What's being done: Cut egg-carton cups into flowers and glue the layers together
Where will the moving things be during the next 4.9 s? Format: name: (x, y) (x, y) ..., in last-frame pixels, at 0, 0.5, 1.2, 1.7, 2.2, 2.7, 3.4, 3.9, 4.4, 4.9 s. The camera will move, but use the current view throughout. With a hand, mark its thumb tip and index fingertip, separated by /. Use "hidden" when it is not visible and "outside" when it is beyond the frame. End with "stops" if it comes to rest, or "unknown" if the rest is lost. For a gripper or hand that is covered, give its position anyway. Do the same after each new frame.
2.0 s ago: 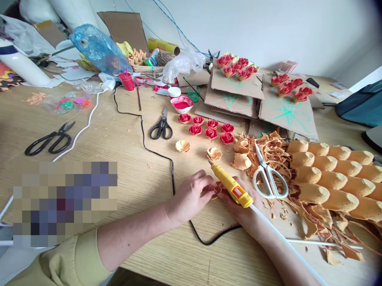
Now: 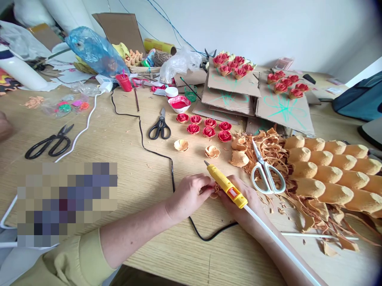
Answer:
yellow hot glue gun: (227, 187) (229, 186) (240, 179) (237, 181) (234, 177) (251, 179) (240, 190) (240, 189) (241, 190) (240, 192)
small orange egg-carton flower: (215, 190) (215, 189) (218, 190) (217, 192) (217, 192) (216, 180) (204, 166) (206, 167) stops
left hand: (212, 189)/(217, 190) (215, 197)/(215, 193) (213, 195)/(216, 195) (213, 195)/(218, 193) (214, 195)/(218, 194) (213, 186)/(217, 182) (202, 171)/(204, 165) (203, 173)/(206, 167) stops
right hand: (220, 190)/(222, 191) (220, 190)/(224, 193) (224, 187)/(225, 186) (224, 187)/(226, 187) (226, 186)/(227, 186) (236, 183)/(233, 181) (225, 192)/(227, 198) (225, 190)/(227, 197) (227, 192)/(229, 199) (232, 192)/(239, 203)

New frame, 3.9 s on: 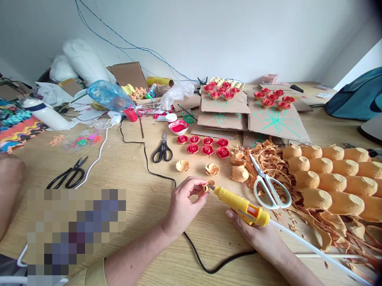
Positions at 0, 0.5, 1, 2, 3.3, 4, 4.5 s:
yellow hot glue gun: (242, 207) (244, 207) (243, 210) (265, 201) (254, 191) (293, 186) (249, 192)
small orange egg-carton flower: (207, 187) (209, 188) (209, 188) (208, 190) (218, 204) (215, 204) (214, 208)
left hand: (204, 192)/(207, 186) (204, 194)/(209, 187) (204, 193)/(209, 188) (205, 195)/(208, 193) (215, 210)/(216, 209) stops
right hand: (227, 209)/(231, 216) (230, 211)/(234, 219) (235, 211)/(244, 222) (261, 208)/(252, 215) (233, 196)/(235, 195) (265, 187)/(270, 186) (228, 203)/(233, 201)

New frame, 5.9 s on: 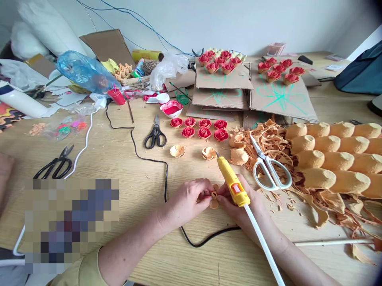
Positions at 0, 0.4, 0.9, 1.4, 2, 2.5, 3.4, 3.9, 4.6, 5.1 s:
yellow hot glue gun: (233, 182) (233, 183) (233, 182) (233, 182) (233, 182) (234, 181) (233, 181) (233, 181) (243, 181) (241, 181)
left hand: (208, 198)/(211, 198) (209, 197)/(212, 198) (210, 197)/(214, 196) (210, 197)/(214, 194) (210, 196)/(214, 196) (210, 195)/(214, 197) (210, 196)/(215, 195) (211, 196)/(213, 196) (209, 190)/(214, 190) (210, 191)/(217, 190)

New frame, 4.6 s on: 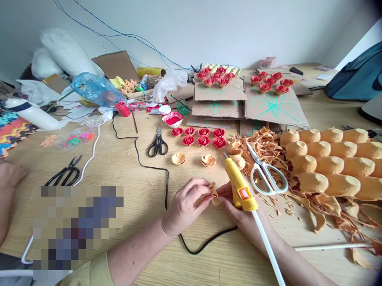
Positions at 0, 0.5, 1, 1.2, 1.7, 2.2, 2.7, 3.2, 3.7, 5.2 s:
yellow hot glue gun: (240, 186) (238, 186) (244, 184) (242, 185) (242, 191) (229, 200) (228, 200) (227, 201) (226, 202) (226, 204)
small orange egg-carton flower: (214, 194) (215, 195) (205, 186) (204, 184) (195, 177) (193, 178) (194, 179) (194, 180) (197, 179) (198, 179)
left hand: (209, 195)/(212, 195) (210, 197)/(215, 195) (204, 189)/(205, 183) (202, 186)/(201, 183) (201, 181)/(199, 175) (197, 179)/(199, 175) (196, 182)/(203, 176) (195, 183)/(203, 178) (198, 182)/(205, 177) (199, 183)/(205, 177)
right hand: (219, 197)/(221, 191) (218, 197)/(222, 191) (223, 194)/(222, 188) (223, 196)/(221, 191) (223, 202)/(219, 195) (216, 210)/(214, 208) (216, 211)/(218, 213) (215, 211)/(219, 215) (216, 210)/(222, 215) (218, 210)/(225, 217)

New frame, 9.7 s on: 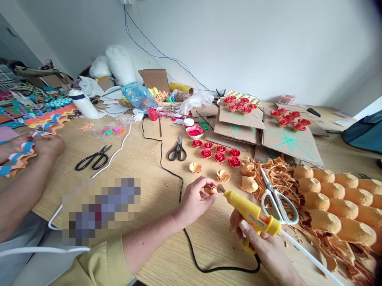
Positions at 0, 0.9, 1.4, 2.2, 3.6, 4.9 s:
yellow hot glue gun: (251, 214) (261, 203) (241, 205) (238, 209) (236, 209) (245, 205)
small orange egg-carton flower: (212, 190) (221, 210) (224, 214) (222, 214) (222, 213) (226, 211)
left hand: (216, 194)/(216, 189) (226, 217)/(221, 208) (225, 217)/(220, 209) (219, 213)/(224, 210) (221, 219)/(219, 214) (224, 213)/(221, 213)
right hand: (239, 221)/(236, 232) (242, 205)/(245, 207) (227, 214)/(228, 212) (225, 215)/(229, 212) (227, 215)/(229, 215) (231, 211)/(233, 211)

